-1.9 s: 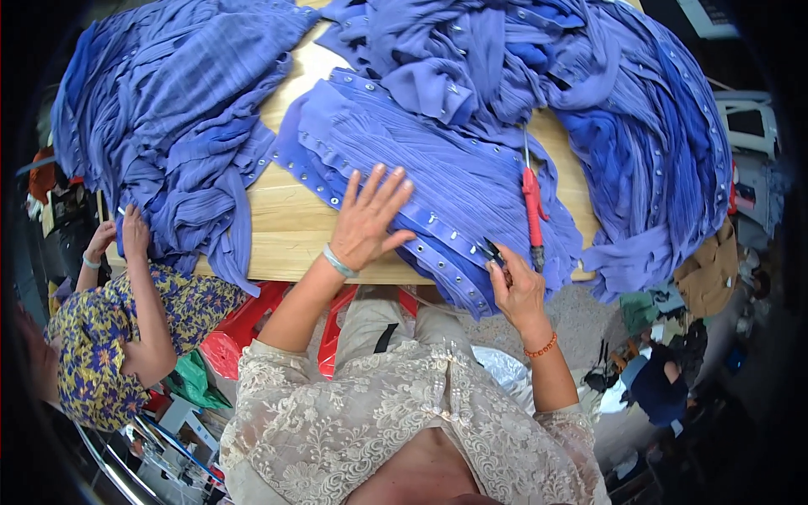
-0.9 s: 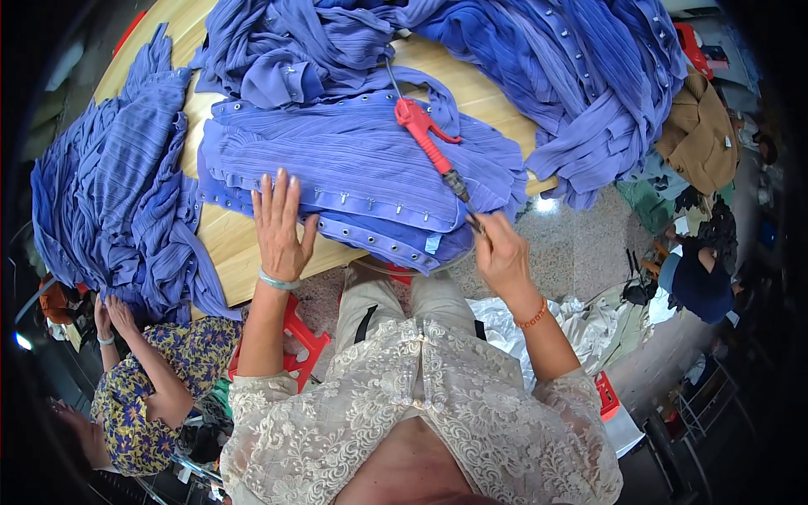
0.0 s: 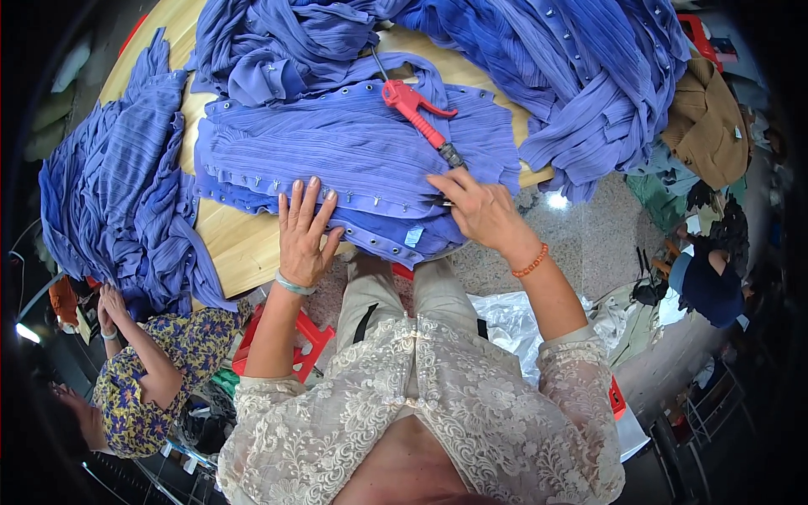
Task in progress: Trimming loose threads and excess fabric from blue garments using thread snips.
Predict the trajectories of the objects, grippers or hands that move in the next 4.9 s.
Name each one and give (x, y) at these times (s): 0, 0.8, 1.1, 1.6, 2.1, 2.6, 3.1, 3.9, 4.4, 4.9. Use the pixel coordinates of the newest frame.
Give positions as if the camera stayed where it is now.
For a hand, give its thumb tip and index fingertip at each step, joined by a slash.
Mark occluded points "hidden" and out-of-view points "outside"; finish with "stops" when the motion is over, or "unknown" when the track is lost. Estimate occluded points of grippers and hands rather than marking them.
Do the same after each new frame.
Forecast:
black thread snips: (439, 199) (475, 251) (471, 254) (450, 251) (367, 213) (372, 206) (438, 200) (439, 212) (415, 217) (413, 208)
right hand: (457, 204)/(436, 180) (485, 256)/(477, 241) (482, 258)/(474, 242) (460, 254)/(451, 236) (380, 229)/(375, 198) (382, 218)/(373, 195) (443, 212)/(441, 187) (447, 223)/(445, 199) (424, 230)/(418, 203) (419, 221)/(417, 195)

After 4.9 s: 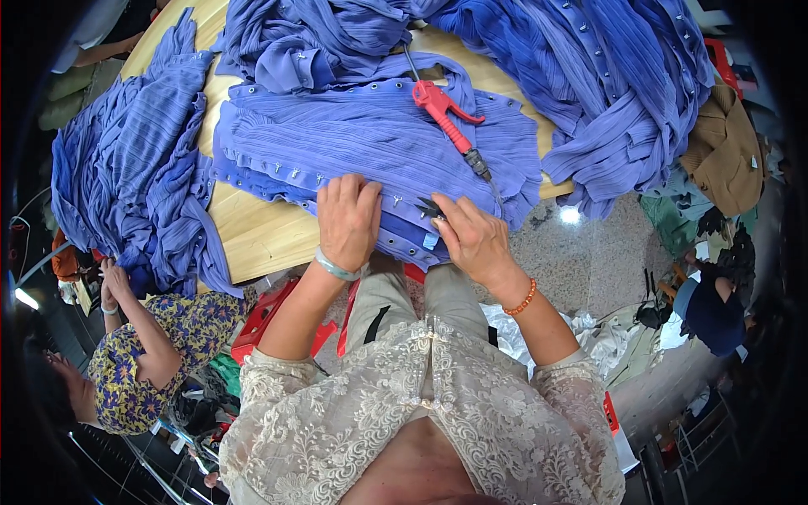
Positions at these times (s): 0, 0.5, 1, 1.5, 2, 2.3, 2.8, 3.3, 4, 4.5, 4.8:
black thread snips: (432, 210) (426, 215) (450, 207) (459, 214) (434, 225) (425, 221) (491, 213) (481, 225) (472, 230) (509, 217) (504, 223)
left hand: (378, 198)/(378, 183) (367, 208)/(370, 200) (398, 211)/(397, 199) (401, 206)/(405, 198) (393, 226)/(397, 218) (405, 236)/(410, 229) (432, 240)/(428, 228) (417, 228)/(422, 220) (436, 269)/(440, 265) (454, 238)/(454, 226) (449, 241)/(453, 231)
right hand: (437, 223)/(438, 196) (433, 228)/(432, 201) (455, 220)/(457, 194) (464, 228)/(466, 203) (444, 239)/(443, 212) (435, 234)/(431, 209) (493, 226)/(499, 203) (484, 238)/(489, 214) (474, 238)/(476, 218) (509, 227)/(512, 207) (504, 234)/(506, 214)

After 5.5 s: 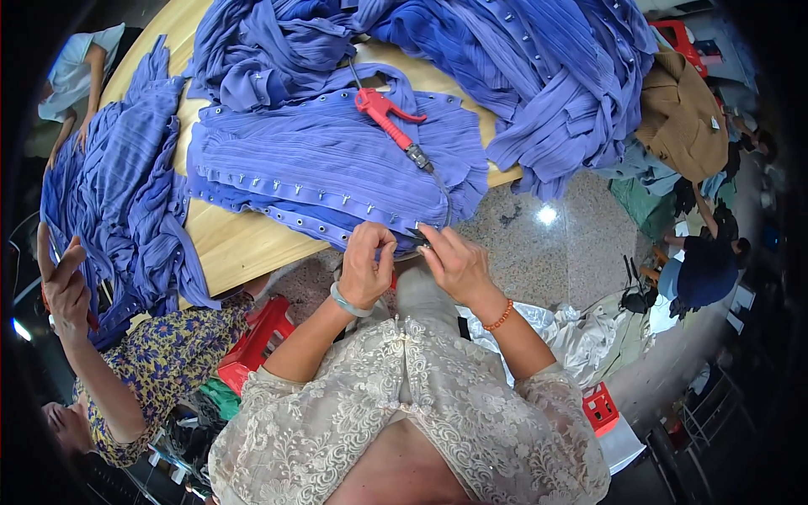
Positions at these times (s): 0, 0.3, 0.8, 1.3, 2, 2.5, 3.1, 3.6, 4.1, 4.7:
black thread snips: (419, 237) (433, 223) (452, 235) (432, 243) (431, 230) (489, 179) (555, 121) outside hidden hidden
bundle of blue garments: (549, 63) (549, 63) (549, 63) (549, 63) (549, 63) (549, 63) (549, 63) (549, 63) (512, 5) (491, 4)
left hand: (389, 246)/(389, 242) (399, 235)/(397, 227) (411, 241)/(412, 225) (399, 237)/(400, 235) (418, 256)/(418, 254) (380, 262)/(364, 270) (343, 227)/(337, 191) (475, 46)/(473, 41) (472, 8)/(476, 15) (501, 15)/(492, 18)
right hand: (423, 250)/(424, 226) (435, 235)/(438, 212) (455, 247)/(454, 224) (441, 254)/(440, 229) (439, 240)/(437, 220) (512, 69)/(509, 71) (547, 126)/(542, 115) outside outside outside

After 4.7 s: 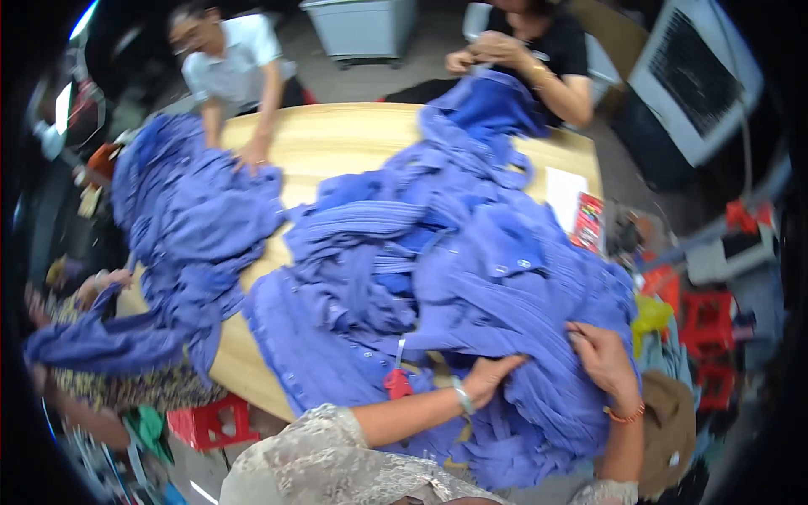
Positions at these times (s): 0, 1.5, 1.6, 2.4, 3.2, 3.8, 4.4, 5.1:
black thread snips: hidden hidden hidden hidden hidden (318, 181) (385, 343) (421, 398)
bundle of blue garments: (530, 322) (640, 434) (642, 436) (264, 104) (233, 150) (267, 157) (294, 151) (291, 158)
right hand: (575, 331)/(569, 321) (639, 478)/(641, 464) (641, 487)/(644, 474) unknown

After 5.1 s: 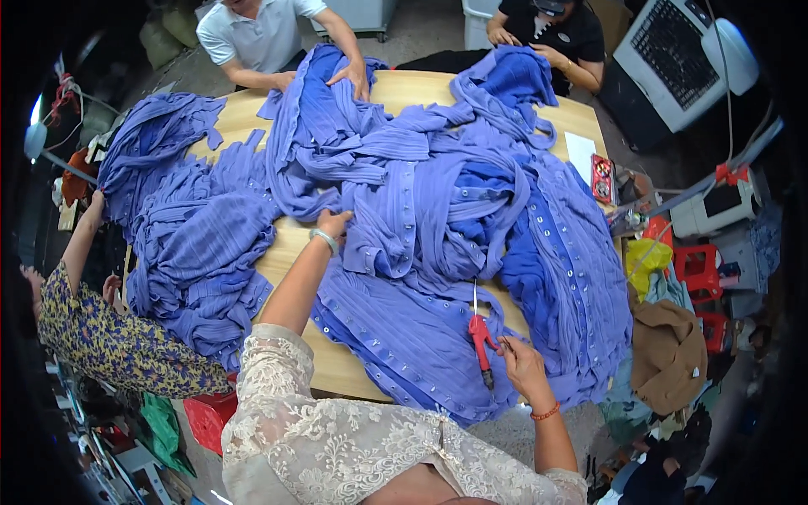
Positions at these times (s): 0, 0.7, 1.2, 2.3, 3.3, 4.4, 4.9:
black thread snips: (504, 346) (510, 362) (577, 371) (526, 352) (505, 309) stops
red air blow gun: (481, 340) (481, 340) (481, 340) (481, 340) (481, 340) (482, 333) (525, 437)
left hand: (350, 210)/(338, 208) (388, 300)/(389, 279) outside (480, 421)/(485, 401) (403, 391)/(416, 363) (461, 435)/(473, 423) (445, 424)/(469, 410)
right hand: (505, 345)/(501, 337) (501, 364)/(499, 355) (567, 362)/(565, 359) (518, 359)/(522, 344) (470, 424)/(479, 414) (476, 345)/(489, 319) (518, 438)/(525, 420)

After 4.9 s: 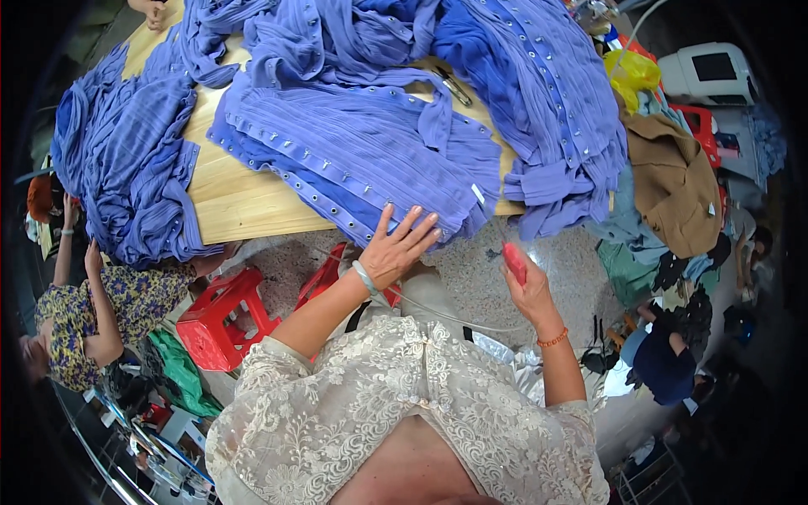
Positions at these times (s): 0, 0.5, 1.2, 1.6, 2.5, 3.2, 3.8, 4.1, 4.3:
red air blow gun: (515, 263) (496, 290) (423, 246) (393, 236) (365, 211) (400, 225) (281, 230) (290, 160) (427, 184)
blue ribbed cardigan: (360, 154) (360, 154) (360, 154) (360, 154) (362, 148) (376, 139) (265, 129) (217, 202) (224, 152)
left hand: (414, 254)/(438, 230) (417, 250)/(434, 232) (369, 213)/(363, 175) (271, 123)/(253, 108) (234, 128)/(229, 124) (265, 103)/(264, 105) (171, 102)/(171, 97) (52, 221)/(58, 175) unknown
right hand: (507, 268)/(513, 242) (493, 302)/(492, 275) (437, 260)/(427, 224) (410, 252)/(407, 219) (380, 229)/(382, 195) (398, 236)/(411, 219) (305, 249)/(305, 219) (307, 203)/(304, 155) (418, 218)/(462, 182)

